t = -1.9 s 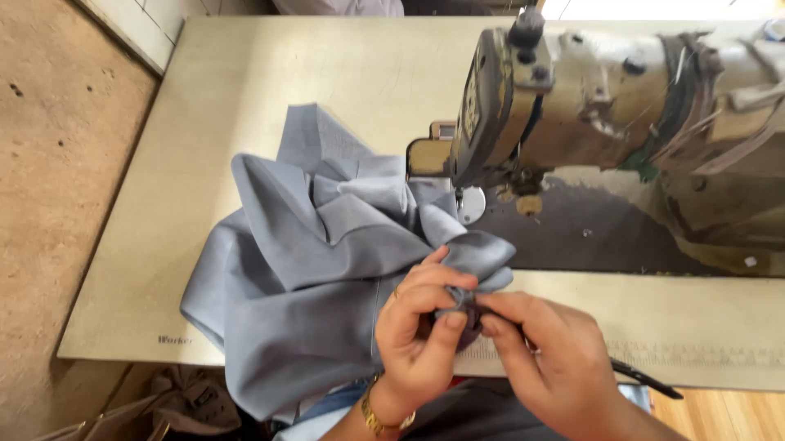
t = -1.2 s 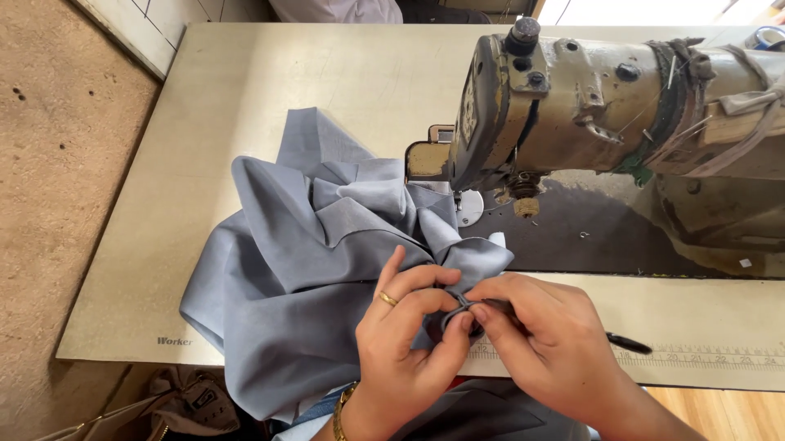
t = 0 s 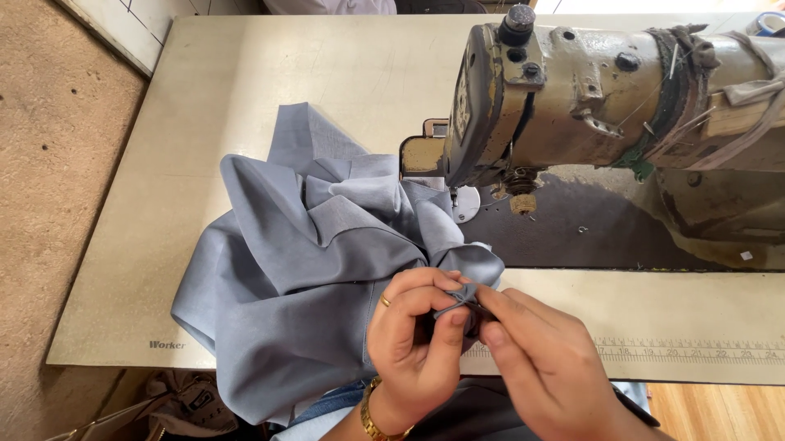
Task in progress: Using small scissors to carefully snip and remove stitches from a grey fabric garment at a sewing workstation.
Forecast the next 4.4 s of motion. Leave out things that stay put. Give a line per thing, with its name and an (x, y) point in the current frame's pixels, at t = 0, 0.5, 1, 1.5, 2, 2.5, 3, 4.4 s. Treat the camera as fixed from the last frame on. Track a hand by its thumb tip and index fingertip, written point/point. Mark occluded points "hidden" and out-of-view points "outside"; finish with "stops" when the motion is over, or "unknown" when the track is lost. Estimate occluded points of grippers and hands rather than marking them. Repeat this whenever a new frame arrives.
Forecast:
grey fabric garment: (329, 263) (329, 262) (327, 261) (329, 261) (330, 261) (308, 253) stops
black-handled scissors: (558, 361) (554, 358) (558, 355) (571, 322) (549, 299) (605, 315) (603, 318) (609, 325)
left hand: (453, 310)/(453, 306) (471, 313)/(464, 313) (472, 317)/(464, 319) (460, 307)/(459, 301) (446, 303)/(451, 306) (455, 303)/(426, 320) (459, 314)/(444, 330) (464, 321)/(469, 334)
right hand: (493, 328)/(469, 287) (501, 327)/(471, 298) (498, 322)/(471, 311) (487, 306)/(479, 266) (493, 286)/(489, 289) (501, 333)/(486, 323) (492, 340)/(484, 330) (504, 339)/(496, 336)

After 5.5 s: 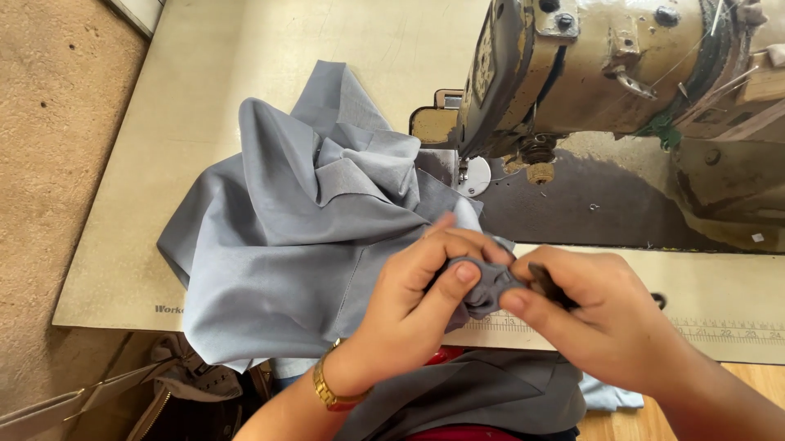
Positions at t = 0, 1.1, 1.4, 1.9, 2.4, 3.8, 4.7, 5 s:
black-handled scissors: (579, 300) (661, 290) (661, 296) (673, 295) (612, 296) (664, 285) (578, 276) (561, 281)
left hand: (470, 267)/(479, 278) (495, 287)/(504, 290) (499, 291)/(505, 293) (485, 270)/(494, 276) (485, 262)/(489, 273) (502, 281)/(503, 291) (478, 286)/(478, 281) (454, 282)/(475, 276)
right hand: (510, 296)/(537, 308) (538, 306)/(551, 314) (541, 308)/(551, 312) (559, 306)/(543, 286) (530, 311)/(530, 303) (553, 308)/(574, 322) (505, 281)/(523, 264) (503, 285)/(504, 286)

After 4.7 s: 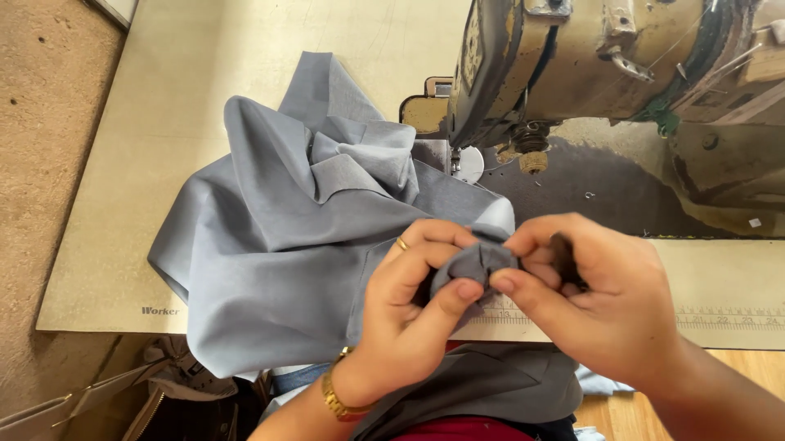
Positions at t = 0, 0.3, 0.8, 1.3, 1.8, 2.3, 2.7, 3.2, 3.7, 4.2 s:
grey fabric garment: (323, 225) (328, 227) (329, 227) (332, 225) (332, 226) (338, 227) stops
black-handled scissors: (574, 267) (556, 272) (555, 268) (583, 306) (573, 305) (566, 310) (572, 310) (572, 298) (585, 302) (576, 279)
left hand: (470, 282)/(471, 275) (446, 278)/(468, 270) (464, 288)/(463, 281) (458, 288)/(453, 284) (459, 295)/(459, 292) (463, 295)/(462, 286) (464, 295)/(461, 291) (477, 294)/(474, 293) (472, 300)/(474, 290) (468, 297)/(472, 293)
right hand: (500, 273)/(517, 256) (498, 278)/(499, 279) (480, 273)/(496, 276) (497, 281)/(484, 259) (488, 311)/(482, 259) (495, 305)/(483, 254) (494, 300)/(484, 247) (511, 296)/(484, 254) (534, 283)/(490, 246) (502, 282)/(498, 258)

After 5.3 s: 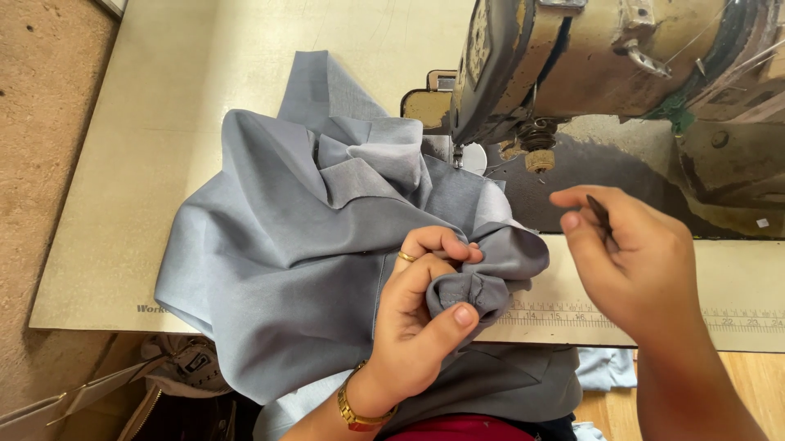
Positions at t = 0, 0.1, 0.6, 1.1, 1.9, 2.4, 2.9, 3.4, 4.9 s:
grey fabric garment: (334, 233) (333, 233) (336, 230) (343, 237) (240, 173) (300, 208) (301, 210) (302, 211) (313, 211)
black-handled scissors: (623, 243) (627, 233) (659, 239) (659, 239) (635, 215) (522, 272) (525, 272) (525, 271) (579, 320)
left hand: (468, 307)/(462, 302) (469, 303)/(461, 304) (465, 304)/(480, 313) (467, 315)/(449, 311) (349, 228)/(348, 230) (430, 267)/(438, 273) (425, 268)/(430, 277) (440, 269)/(436, 280) (445, 272)/(434, 285)
right hand: (576, 218)/(556, 205) (590, 202)/(574, 188) (562, 263)/(543, 261) (594, 264)/(579, 268) (608, 206)/(615, 195) (464, 266)/(470, 255) (470, 272)/(484, 278) (461, 276)/(471, 264) (531, 287)/(467, 254)

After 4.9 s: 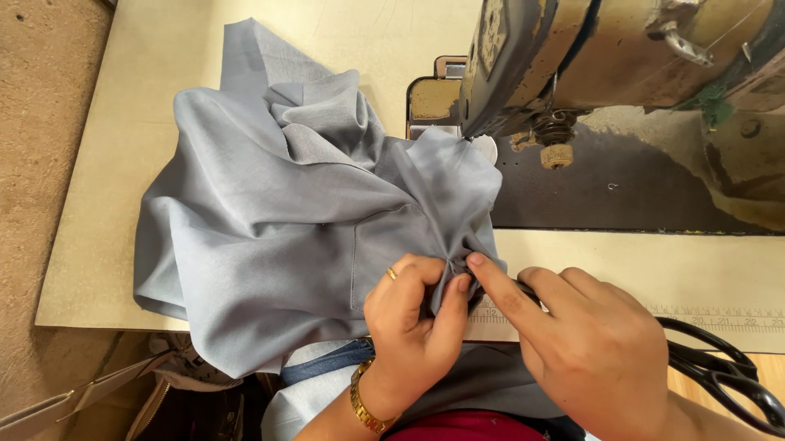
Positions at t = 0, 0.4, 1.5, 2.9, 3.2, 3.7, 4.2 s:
black-handled scissors: (601, 328) (593, 325) (588, 313) (598, 342) (598, 342) (604, 329) (558, 309)
left hand: (456, 275)/(445, 288) (448, 272)/(446, 281) (452, 270)/(447, 284) (458, 288)/(454, 297) (458, 286)/(453, 298) (455, 286)/(450, 301) (455, 294)/(443, 316)
right hand: (547, 291)/(479, 255) (528, 286)/(469, 257) (522, 302)/(488, 257) (533, 294)/(475, 268) (524, 296)/(476, 270) (519, 307)/(476, 275) (479, 284)/(483, 297)

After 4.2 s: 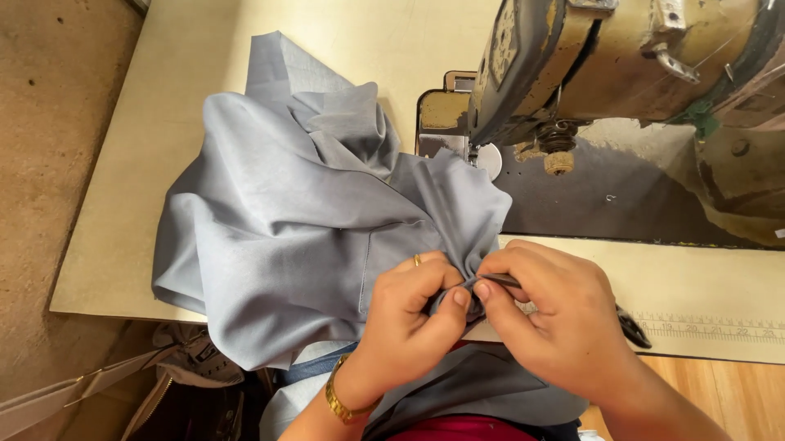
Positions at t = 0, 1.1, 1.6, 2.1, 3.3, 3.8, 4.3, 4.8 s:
black-handled scissors: (559, 304) (604, 348) (604, 345) (624, 339) (562, 298) (592, 325) (607, 340) (617, 352)
left hand: (462, 289)/(450, 311) (474, 288)/(470, 302) (479, 289)/(471, 309) (475, 294)/(470, 292) (485, 298)/(484, 303) (471, 278)/(463, 277) (473, 279)/(474, 278) (479, 275)/(480, 280)
right hand: (485, 280)/(488, 293) (541, 301)/(498, 273) (538, 295)/(497, 268) (526, 321)/(526, 280) (509, 280)/(515, 294) (518, 308)/(491, 265) (530, 307)/(496, 259) (506, 301)/(504, 251)

